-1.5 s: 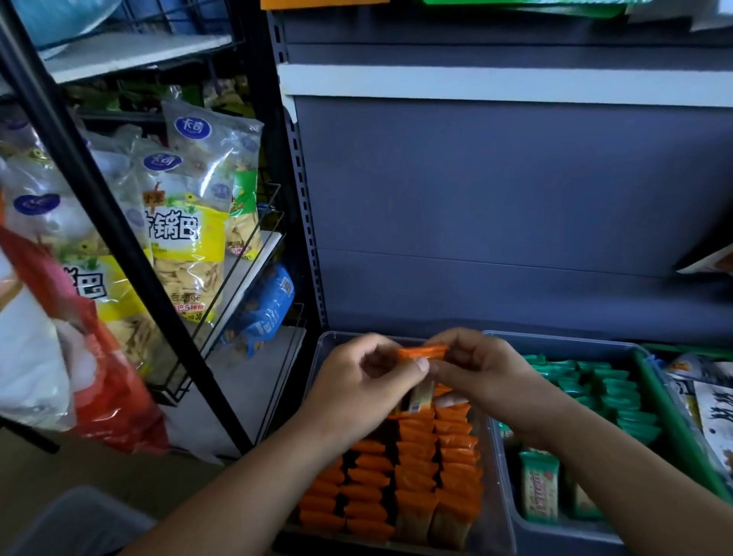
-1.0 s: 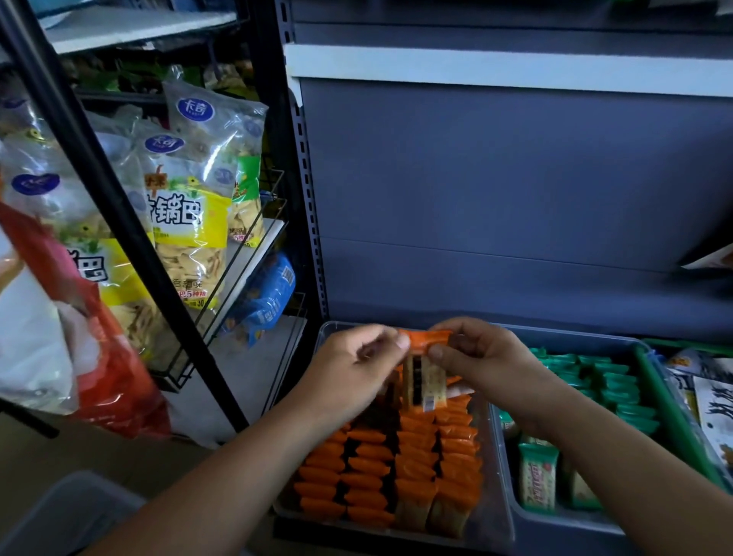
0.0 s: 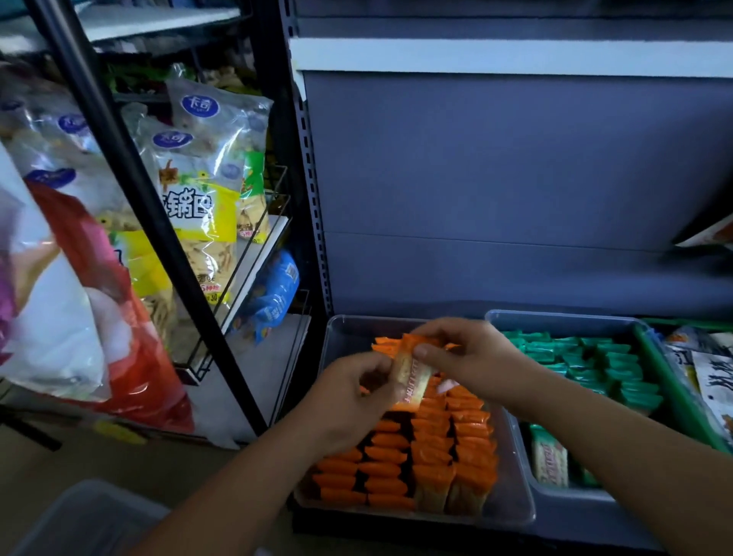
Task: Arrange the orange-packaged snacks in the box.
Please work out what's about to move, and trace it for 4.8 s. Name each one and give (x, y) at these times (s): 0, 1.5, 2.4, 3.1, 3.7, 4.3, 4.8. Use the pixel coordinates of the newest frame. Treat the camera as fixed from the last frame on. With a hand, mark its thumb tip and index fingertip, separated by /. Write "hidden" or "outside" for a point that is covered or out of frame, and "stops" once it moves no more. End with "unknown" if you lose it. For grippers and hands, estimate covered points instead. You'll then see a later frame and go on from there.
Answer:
orange cracker packet: (411, 373) (387, 412) stops
orange cracker packet: hidden (395, 347) (457, 341) (424, 334) (436, 359) (448, 337) (409, 341)
left hand: (401, 383)/(407, 382) (387, 347)/(387, 339) (449, 389)/(444, 354) (454, 341)/(423, 339) (415, 315)/(414, 343) (447, 377)/(446, 323) (419, 359)/(407, 352)
right hand: (417, 349)/(408, 337) (412, 351)/(410, 334) (470, 306)/(464, 309) (435, 324)/(425, 315) (435, 340)/(430, 321) (456, 315)/(463, 315) (417, 350)/(428, 334)

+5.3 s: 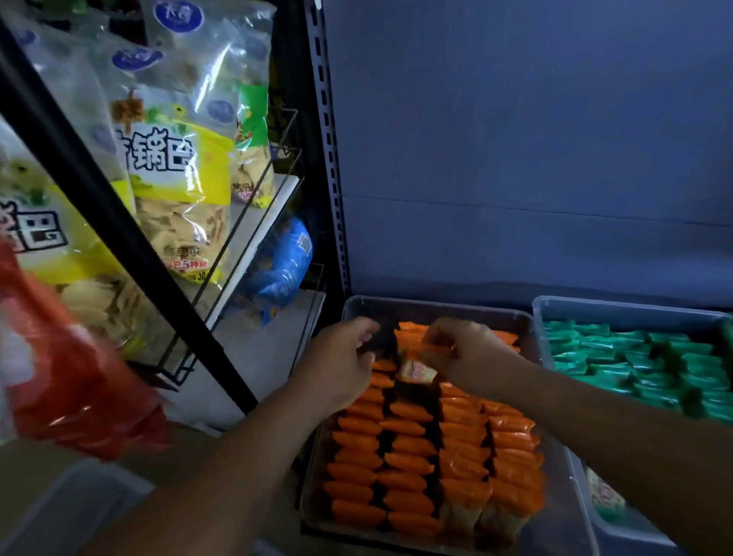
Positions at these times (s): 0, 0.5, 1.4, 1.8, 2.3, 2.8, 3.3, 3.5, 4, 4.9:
orange cracker packet: (417, 362) (406, 384) (402, 385) (419, 394) (412, 395) stops
orange cracker packet: hidden hidden (461, 346) (463, 355) (464, 376) (508, 406) (507, 339) (507, 352) (497, 373) (490, 358)
left hand: (372, 348)/(381, 321) (407, 347)/(408, 319) (408, 383)/(410, 353) (423, 384)/(416, 385) (442, 348)/(442, 334) (470, 351)/(475, 352) (499, 384)/(497, 335) (513, 386)/(484, 344) (506, 354)/(501, 350) (518, 395)/(484, 350)
right hand: (418, 352)/(421, 346) (452, 335)/(459, 357) (461, 342)/(465, 346) (461, 349)/(471, 358) (451, 353)/(450, 342) (499, 358)/(493, 357) (531, 304)/(522, 304) (522, 324)/(519, 305) (509, 343)/(497, 323) (501, 333)/(515, 335)

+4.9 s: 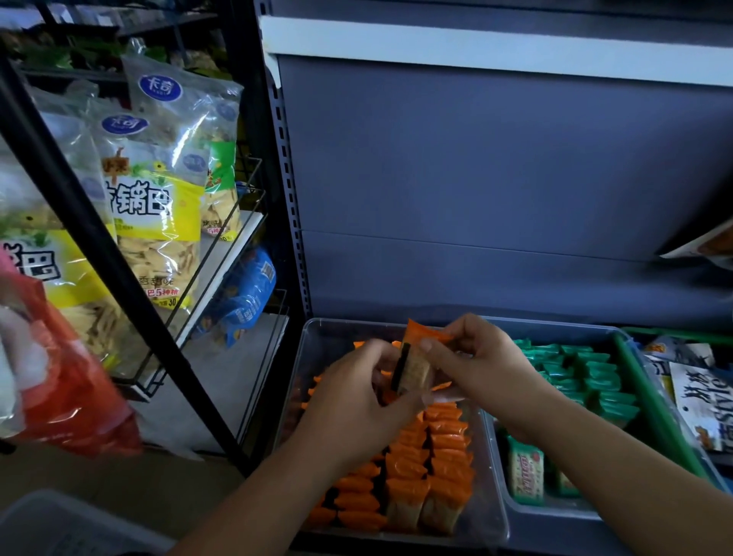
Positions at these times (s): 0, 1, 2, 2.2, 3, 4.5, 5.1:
orange cracker packet: (415, 365) (407, 361) (364, 378) (366, 383) hidden hidden hidden
orange cracker packet: hidden (369, 365) (332, 363) (330, 366) (374, 401) (404, 374) (413, 354)
left hand: (432, 392)/(411, 359) (364, 359)/(366, 347) (321, 350)/(323, 349) (319, 352)/(322, 350) (347, 367)/(358, 362) (402, 350)/(402, 342) (414, 402)/(409, 346)
right hand: (423, 344)/(435, 346) (419, 345)/(415, 346) (361, 358)/(360, 357) (361, 365)/(359, 365) (366, 376)/(356, 365) (413, 361)/(408, 349) (425, 334)/(419, 334)

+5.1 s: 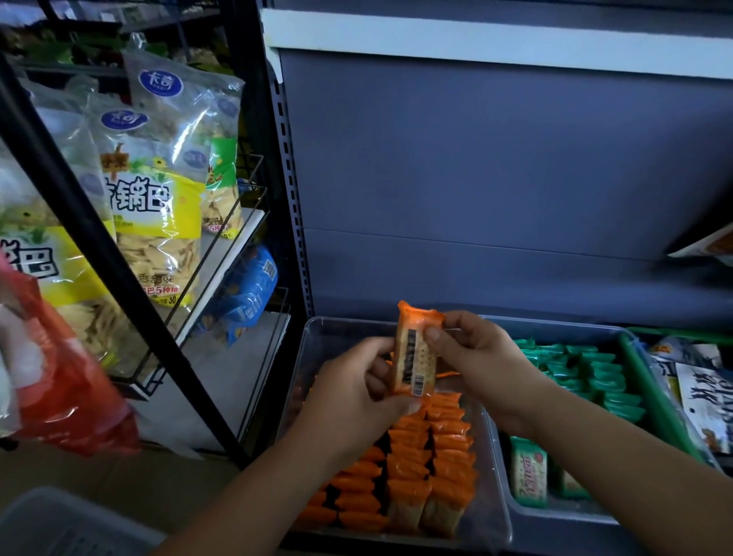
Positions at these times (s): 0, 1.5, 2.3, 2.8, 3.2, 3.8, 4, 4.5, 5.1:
orange cracker packet: (416, 353) (366, 378) stops
orange cracker packet: (407, 504) (407, 504) (408, 502) (464, 487) (496, 490) (468, 405) (435, 418) (433, 424) (443, 396)
left hand: (417, 402)/(411, 345) (335, 373)/(333, 344) (405, 504)/(415, 477) (451, 468)/(452, 451) (460, 425)/(462, 410) (462, 449)/(448, 410) (474, 436)/(424, 408) (422, 377)/(416, 396) (449, 458)/(438, 380)
right hand: (428, 333)/(422, 333) (368, 353)/(365, 350) (448, 459)/(450, 459) (451, 463)/(465, 472) (495, 425)/(485, 426) (483, 369)/(480, 359) (436, 396)/(434, 383) (440, 397)/(426, 381) (456, 370)/(454, 375)

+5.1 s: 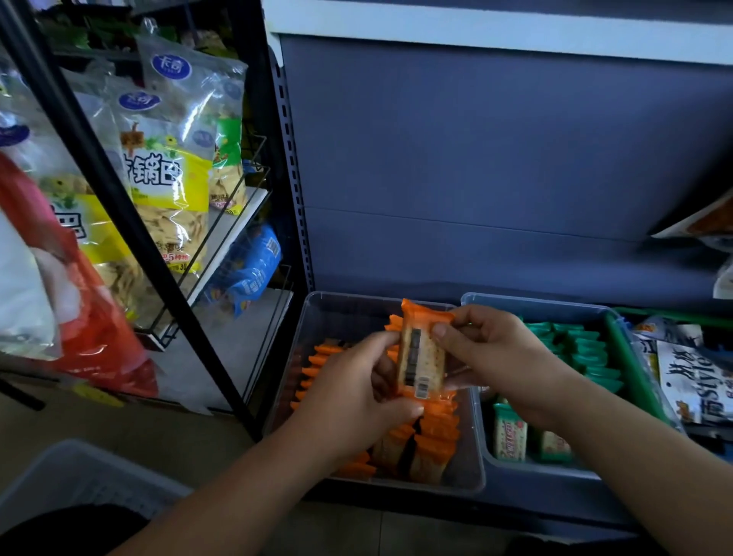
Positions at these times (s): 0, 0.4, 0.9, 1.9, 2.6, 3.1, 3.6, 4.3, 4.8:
orange cracker packet: (421, 353) (407, 392) (390, 443) (395, 471) stops
orange cracker packet: (392, 445) hidden hidden (398, 447) (424, 412) (427, 334) (405, 353) (415, 364) (441, 344)
left hand: (424, 406)/(418, 339) (409, 405)/(404, 394) (356, 418)/(361, 399) (394, 446)/(395, 427) (393, 356)/(397, 355) (428, 379)/(420, 330) (428, 364)/(397, 338) (388, 313)/(393, 341) (451, 387)/(430, 344)
right hand: (435, 331)/(433, 336) (422, 377)/(427, 363) (402, 432)/(404, 432) (431, 428)/(455, 450) (415, 371)/(405, 362) (440, 302)/(437, 299) (420, 325)/(402, 303) (424, 339)/(414, 330) (452, 318)/(463, 326)

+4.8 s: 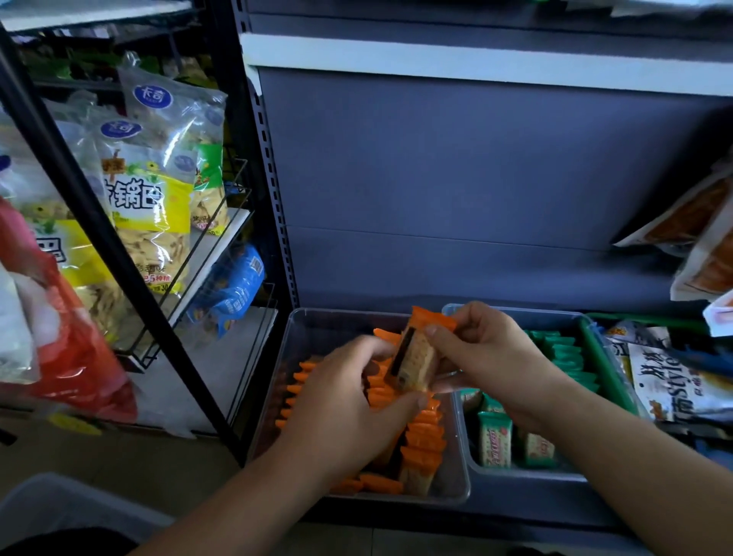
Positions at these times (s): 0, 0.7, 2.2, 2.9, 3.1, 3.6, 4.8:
orange cracker packet: (417, 353) (393, 395) (375, 470) stops
orange cracker packet: hidden hidden (385, 434) (409, 433) (420, 379) (404, 371) (419, 366)
left hand: (428, 395)/(407, 354) (393, 434)/(389, 371) (383, 429)/(378, 416) (383, 383)/(379, 368) (413, 419)/(402, 390) (440, 391)/(400, 375) (418, 411)/(409, 353)
right hand: (428, 328)/(440, 335) (403, 358)/(397, 350) (415, 421)/(416, 427) (406, 376)/(397, 381) (433, 335)/(426, 343) (409, 353)/(404, 340) (431, 336)/(431, 336)

